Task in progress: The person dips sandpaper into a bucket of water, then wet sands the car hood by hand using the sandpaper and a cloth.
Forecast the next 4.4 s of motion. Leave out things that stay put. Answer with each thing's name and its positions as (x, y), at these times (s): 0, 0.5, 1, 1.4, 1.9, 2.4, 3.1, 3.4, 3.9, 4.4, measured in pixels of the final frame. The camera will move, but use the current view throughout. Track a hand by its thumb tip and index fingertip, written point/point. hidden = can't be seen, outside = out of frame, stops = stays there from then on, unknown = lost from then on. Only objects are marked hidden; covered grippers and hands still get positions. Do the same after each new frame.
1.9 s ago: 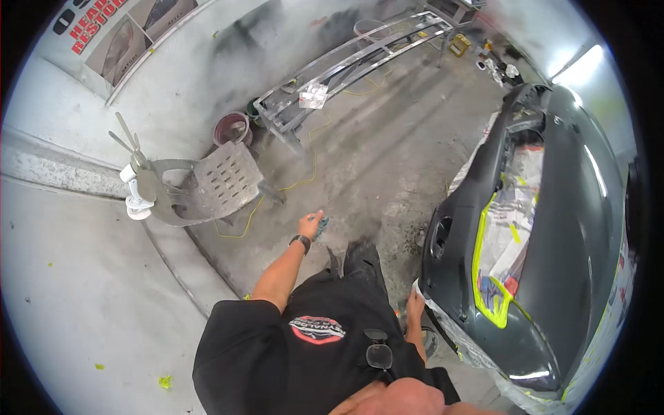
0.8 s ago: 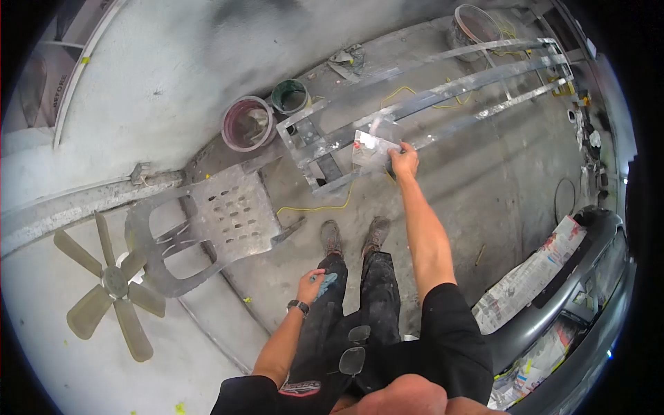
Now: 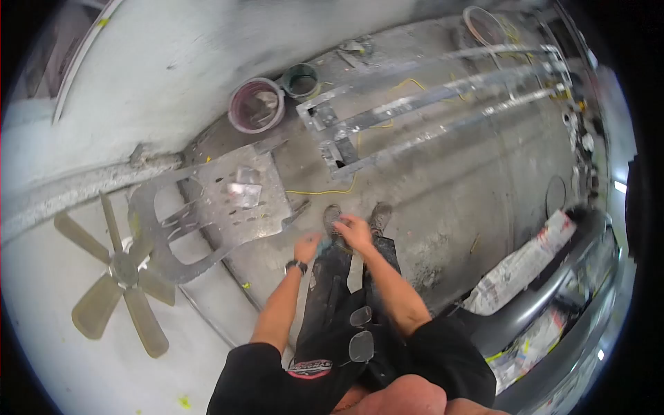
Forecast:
blue cloth: (322, 247) (324, 173) (313, 152) (320, 157) (360, 229) (395, 283) (405, 115) (430, 90) (500, 70) (511, 75)
folded yellow and gray sandpaper: hidden hidden hidden hidden hidden hidden (342, 310) (362, 271) (453, 207) (484, 153)
long metal frame bench: (446, 93) (437, 95) (457, 87) (475, 88) (487, 111) (499, 159) (528, 127) (528, 127) (535, 114) (514, 102)
left hand: (319, 236)/(317, 235) (326, 162)/(322, 159) (314, 136)/(317, 141) (324, 143)/(334, 147) (363, 220)/(375, 224) (398, 273)/(404, 277) (433, 109)/(425, 116) (458, 84)/(452, 85) (517, 77)/(513, 77) (522, 77)/(518, 72)
right hand: (334, 225)/(339, 217) (357, 373)/(356, 376) (319, 375)/(318, 377) (303, 364)/(302, 365) (253, 355)/(252, 355) (239, 360)/(237, 360) (362, 302)/(361, 304) (387, 264)/(386, 267) (474, 202)/(472, 206) (493, 153)/(496, 170)

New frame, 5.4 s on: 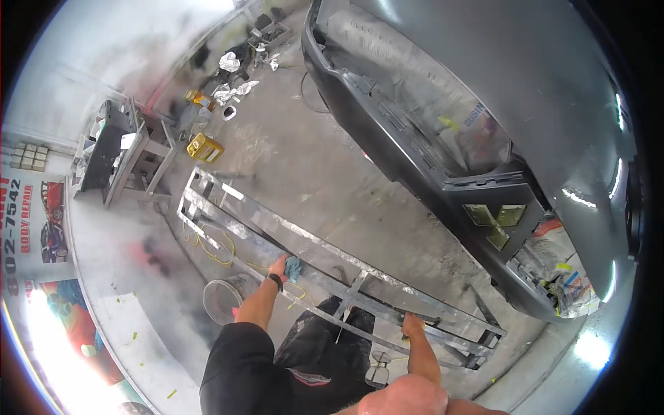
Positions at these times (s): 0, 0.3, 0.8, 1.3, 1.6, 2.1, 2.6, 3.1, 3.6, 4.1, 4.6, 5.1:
blue cloth: (294, 269) (313, 238) (331, 211) (327, 297) (356, 340) (398, 375) (485, 375) (543, 368) outside (508, 388) hidden hidden
folded yellow and gray sandpaper: (405, 334) (416, 320) (417, 331) (344, 412) outside outside (507, 412) (552, 370) (555, 350) (567, 324) (547, 285) (549, 283)
long metal frame bench: (332, 285) (345, 255) (390, 241) stops
left hand: (286, 253)/(294, 256) (308, 222)/(312, 226) (328, 196)/(336, 200) (339, 275)/(327, 290) (378, 328)/(365, 336) (419, 381)/(416, 360) (500, 370)/(494, 361) (552, 360)/(547, 359) (492, 407)/(495, 408) (513, 374)/(506, 378) (531, 366)/(518, 372) (540, 352)/(528, 358)
right hand: (404, 325)/(408, 314) (413, 312)/(419, 299) (424, 317)/(440, 310) (353, 408)/(355, 412) outside outside (521, 403)/(515, 404) (559, 360)/(555, 361) (560, 338)/(557, 338) (570, 316)/(570, 317) (549, 280)/(549, 278) (553, 279)/(551, 277)

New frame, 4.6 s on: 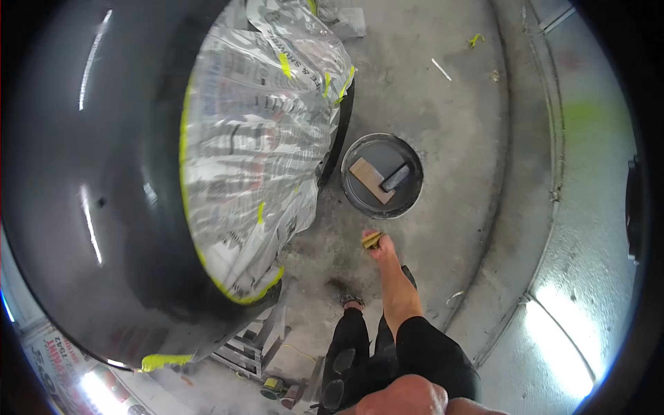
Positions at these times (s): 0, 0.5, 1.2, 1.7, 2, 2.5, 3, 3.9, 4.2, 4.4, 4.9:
blue cloth: hidden hidden hidden outside outside outside outside (187, 407) (171, 400) (156, 390) (105, 344)
folded yellow and gray sandpaper: (371, 241) (382, 231) (399, 270) (416, 312) outside hidden hidden hidden hidden hidden hidden
black water bucket: (382, 175) (383, 177) (383, 188) (366, 297) (320, 389) outside (207, 408) (202, 400) (192, 398) (183, 393) (127, 348)
left hand: (294, 391)/(277, 392) (296, 378)/(278, 380) (317, 403)/(307, 406) outside (367, 412)/(372, 413) outside outside (191, 413)/(184, 403) (171, 410)/(179, 399) (155, 398)/(164, 389) (103, 350)/(107, 341)
right hand: (376, 230)/(370, 228) (395, 220)/(390, 217) (392, 194)/(391, 196) (371, 302)/(382, 292) (316, 407)/(330, 405) outside outside outside (175, 414)/outside (161, 407)/(166, 414) (108, 365)/(113, 369)

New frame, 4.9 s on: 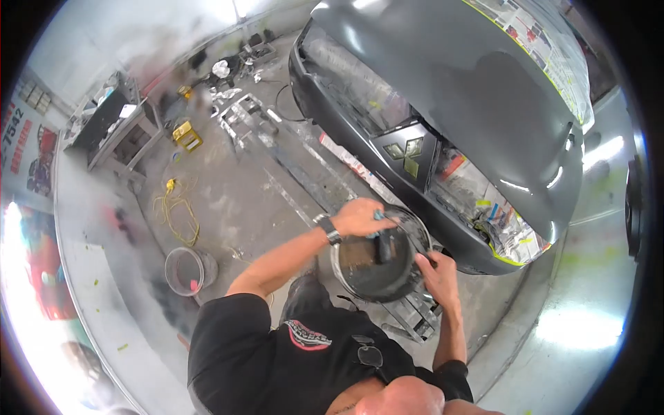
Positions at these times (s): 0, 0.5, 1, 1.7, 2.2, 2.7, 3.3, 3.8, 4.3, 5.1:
blue cloth: (378, 218) (289, 141) (271, 159) (276, 158) (282, 167) (287, 174) (482, 68) (477, 45) stops
folded yellow and gray sandpaper: hidden hidden (297, 204) hidden hidden (357, 152) (503, 107) (500, 98) (558, 136) (552, 121)
black water bucket: (381, 253) (313, 169) (315, 171) (324, 171) stops
left hand: (396, 225)/(376, 219) (304, 132)/(289, 139) (277, 144)/(275, 146) (280, 167)/(278, 149) (289, 202)/(286, 198) (290, 173)/(293, 165) (480, 67)/(486, 57) (477, 46)/(477, 37) (471, 47)/(474, 36) (475, 51)/(474, 42)
right hand: (416, 255)/(425, 268) (303, 162)/(312, 172) (307, 179)/(299, 190) (318, 173)/(322, 171) (305, 198)/(307, 196) (365, 146)/(358, 140) (478, 107)/(489, 96) (497, 113)/(499, 99) (544, 131)/(551, 126) (539, 113)/(549, 114)

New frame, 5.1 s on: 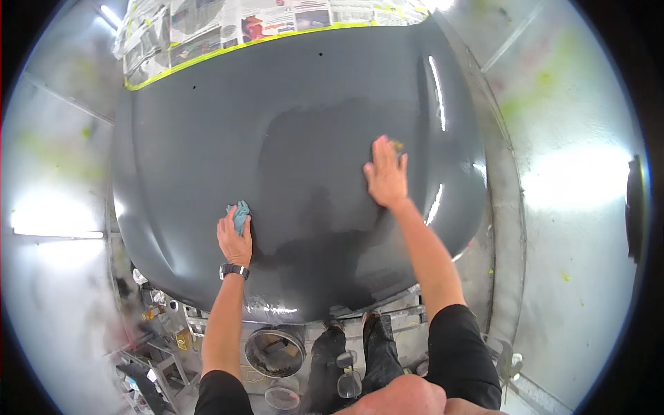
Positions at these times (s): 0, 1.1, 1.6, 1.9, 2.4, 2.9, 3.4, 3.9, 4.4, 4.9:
blue cloth: (241, 215) (245, 133) (239, 136) stops
folded yellow and gray sandpaper: (395, 148) (289, 100) (274, 114) (278, 120) (370, 69) (389, 61) (418, 88) (422, 74) (423, 35) (416, 36)
left hand: (246, 218)/(234, 207) (244, 140)/(232, 129) (237, 143)/(225, 134) stops
right hand: (372, 163)/(385, 139) (271, 132)/(273, 109) (269, 142)/(265, 119) (278, 138)/(278, 114) (342, 87)/(351, 70) (361, 65)/(373, 50) (392, 98)/(405, 81) (398, 82)/(407, 68) (403, 36)/(410, 30) (391, 35)/(402, 30)

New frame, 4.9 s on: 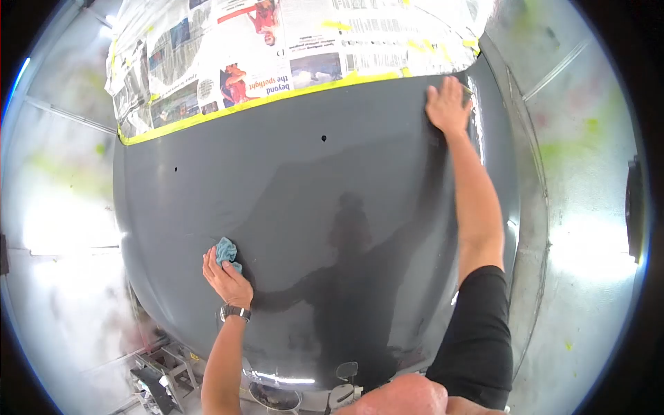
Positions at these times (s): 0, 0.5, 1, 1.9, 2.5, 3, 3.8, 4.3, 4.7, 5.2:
folded yellow and gray sandpaper: (463, 92) (423, 93) (471, 89) (424, 135) (387, 108) (324, 103) (454, 107) (422, 105) (344, 95) (468, 125)
right hand: (429, 89)/(444, 79) (393, 112)/(405, 89) (441, 88)/(453, 74) (391, 160)/(405, 132) (340, 119)/(364, 98) (285, 124)/(301, 103) (407, 100)/(424, 89) (374, 106)/(388, 91) (315, 122)/(323, 95) (434, 137)/(446, 114)

